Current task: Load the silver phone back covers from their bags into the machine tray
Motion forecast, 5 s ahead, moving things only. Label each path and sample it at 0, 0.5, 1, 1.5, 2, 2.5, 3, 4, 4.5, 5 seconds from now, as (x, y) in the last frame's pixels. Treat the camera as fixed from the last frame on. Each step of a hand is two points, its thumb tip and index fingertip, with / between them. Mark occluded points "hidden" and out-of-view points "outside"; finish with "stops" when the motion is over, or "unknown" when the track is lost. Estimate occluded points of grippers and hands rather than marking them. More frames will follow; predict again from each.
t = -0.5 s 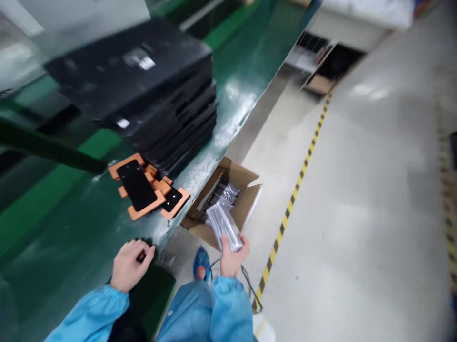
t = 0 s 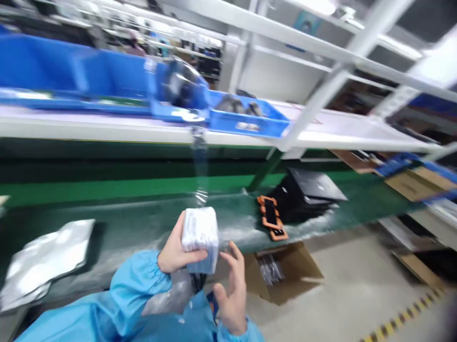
plastic-wrapped bundle of phone covers: (200, 239) outside outside outside outside outside outside outside outside outside
silver phone back cover: hidden hidden hidden (44, 237) outside outside outside stops
silver phone back cover: hidden hidden hidden hidden hidden hidden hidden (35, 237) outside outside
left hand: (207, 251)/(202, 214) outside outside outside outside unknown
right hand: (215, 281)/(221, 252) outside outside (36, 267)/(38, 250) outside outside outside (22, 277)/(26, 260) outside outside

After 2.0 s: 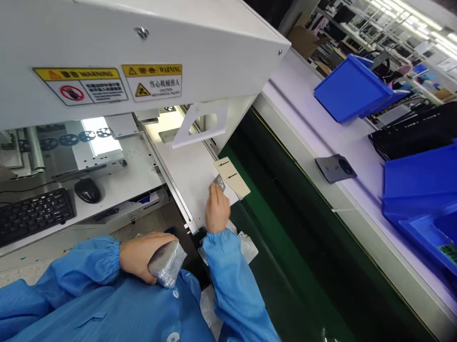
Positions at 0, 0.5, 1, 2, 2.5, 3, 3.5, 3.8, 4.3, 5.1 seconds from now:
plastic-wrapped bundle of phone covers: (168, 263) (146, 246) (158, 245) (202, 270) (187, 276) (175, 274) (182, 262) (192, 257) (221, 279) outside
silver phone back cover: (219, 183) (200, 177) (192, 169) stops
silver phone back cover: hidden hidden hidden (241, 255) (220, 194) (211, 198) stops
left hand: (152, 280)/(178, 247) (132, 264)/(156, 230) (148, 263)/(168, 230) (197, 291)/(209, 249) (183, 302)/(197, 253) (176, 295)/(183, 250) (181, 282)/(189, 242) (189, 277)/(198, 237) (214, 306)/(231, 256) (273, 322)/(270, 337)
right hand: (213, 198)/(212, 187) (185, 187)/(187, 178) (225, 220)/(226, 213) (220, 273)/(225, 258) (216, 208)/(218, 198) (201, 210)/(206, 201) (223, 228)/(226, 217) (211, 281)/(207, 259) (226, 268)/(226, 253) outside

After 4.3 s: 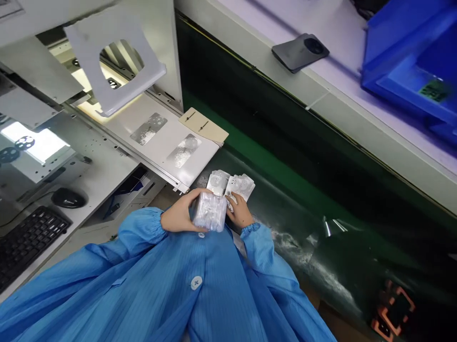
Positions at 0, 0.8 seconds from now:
plastic-wrapped bundle of phone covers: (210, 212) (286, 245)
left hand: (209, 233)/(215, 192) (276, 227)/(277, 237)
right hand: (228, 207)/(225, 196) (302, 265)/(307, 250)

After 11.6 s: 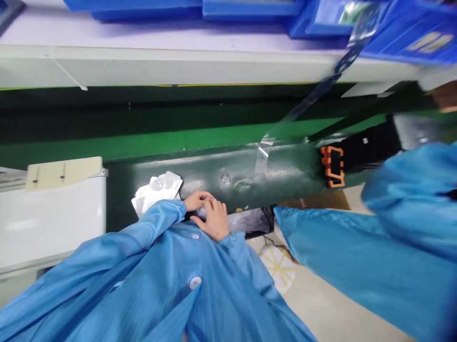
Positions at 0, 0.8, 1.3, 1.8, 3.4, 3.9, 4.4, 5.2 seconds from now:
plastic-wrapped bundle of phone covers: (201, 213) (205, 208) (202, 210) (198, 214) hidden hidden (199, 197) (207, 190)
left hand: (212, 203)/(214, 202) (218, 203)/(218, 188) unknown
right hand: (195, 216)/(203, 205) (217, 182)/(220, 180) (208, 189)/(212, 197) (207, 198)/(211, 209) unknown

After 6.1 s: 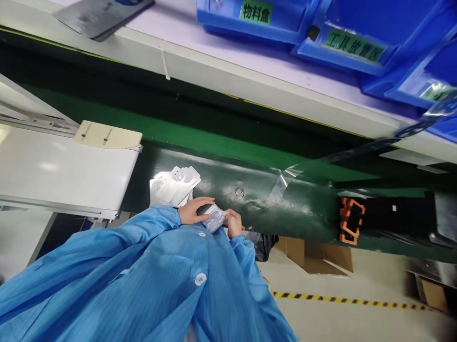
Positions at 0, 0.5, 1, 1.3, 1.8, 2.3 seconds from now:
left hand: (209, 216)/(214, 204) (218, 209)/(216, 212) (208, 203)/(210, 201) (205, 209)/(205, 204) (209, 213)/(210, 208) (210, 206)/(209, 204)
right hand: (224, 216)/(221, 217) (221, 206)/(217, 210) (214, 204)/(210, 200) (213, 202)/(207, 204) (219, 211)/(212, 206) (214, 202)/(210, 202)

